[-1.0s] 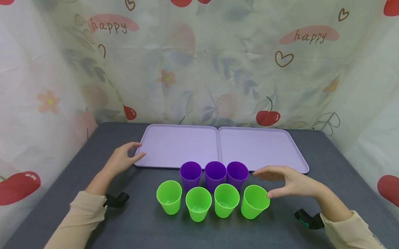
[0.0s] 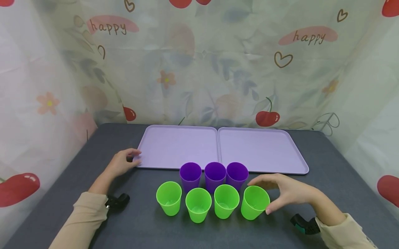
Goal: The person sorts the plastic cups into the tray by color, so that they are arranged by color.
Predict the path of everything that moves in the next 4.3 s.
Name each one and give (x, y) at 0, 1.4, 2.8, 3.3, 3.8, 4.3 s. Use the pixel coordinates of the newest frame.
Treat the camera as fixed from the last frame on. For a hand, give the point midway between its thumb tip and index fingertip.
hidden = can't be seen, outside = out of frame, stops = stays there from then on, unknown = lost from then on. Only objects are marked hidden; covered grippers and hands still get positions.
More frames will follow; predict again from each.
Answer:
green plastic cup: (255, 202) (266, 174) (211, 134) (193, 134) (175, 137) (161, 140)
right hand: (256, 195) (267, 168) (212, 129) (193, 128) (175, 132) (161, 134)

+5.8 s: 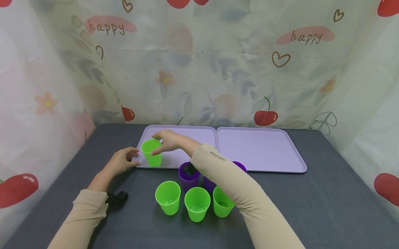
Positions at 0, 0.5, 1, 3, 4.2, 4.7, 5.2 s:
green plastic cup: (223, 203) (223, 203) (223, 203) (224, 200) (230, 190) (235, 176) (235, 164)
right hand: (154, 144) (161, 134) (192, 141) (223, 193) (230, 182) (237, 168) (237, 156)

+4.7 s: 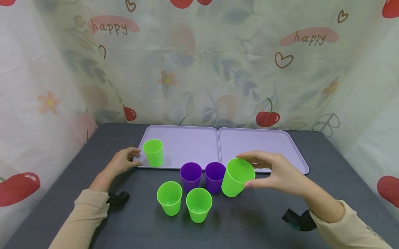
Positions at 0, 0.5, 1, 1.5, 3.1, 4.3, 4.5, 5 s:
green plastic cup: (238, 177) (238, 165) (232, 155) (221, 147) (191, 141) (175, 151) stops
right hand: (240, 169) (240, 157) (235, 147) (223, 140) (191, 134) (174, 143) stops

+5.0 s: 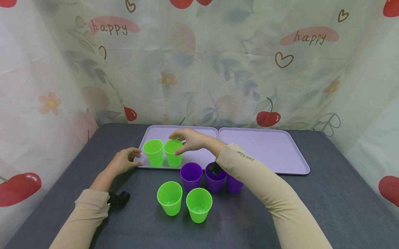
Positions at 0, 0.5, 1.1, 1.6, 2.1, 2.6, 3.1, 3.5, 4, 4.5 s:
green plastic cup: (199, 205) (199, 205) (199, 205) (199, 205) (199, 205) (199, 205) (198, 205) (199, 205) (201, 202) (205, 192)
right hand: (174, 145) (174, 141) (185, 138) (201, 157) (208, 175) (204, 191) (201, 197) (201, 197) (203, 194) (208, 185)

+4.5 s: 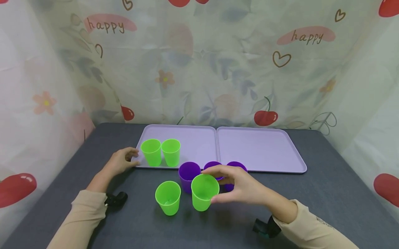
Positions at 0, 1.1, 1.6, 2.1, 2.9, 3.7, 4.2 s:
green plastic cup: (204, 192) (213, 164) (213, 152) (209, 144) (201, 142) (198, 148) (195, 150)
right hand: (207, 184) (216, 156) (215, 146) (211, 136) (202, 134) (198, 139) (195, 142)

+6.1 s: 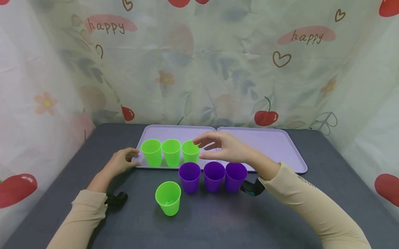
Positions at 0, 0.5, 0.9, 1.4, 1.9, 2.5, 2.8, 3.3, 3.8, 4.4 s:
green plastic cup: (168, 198) (168, 198) (168, 198) (168, 198) (168, 198) (166, 196) (166, 197) (173, 191) (190, 175) (215, 152)
right hand: (198, 149) (193, 177) (184, 188) (176, 191) (170, 192) (167, 194) (167, 192) (174, 186) (192, 169) (217, 147)

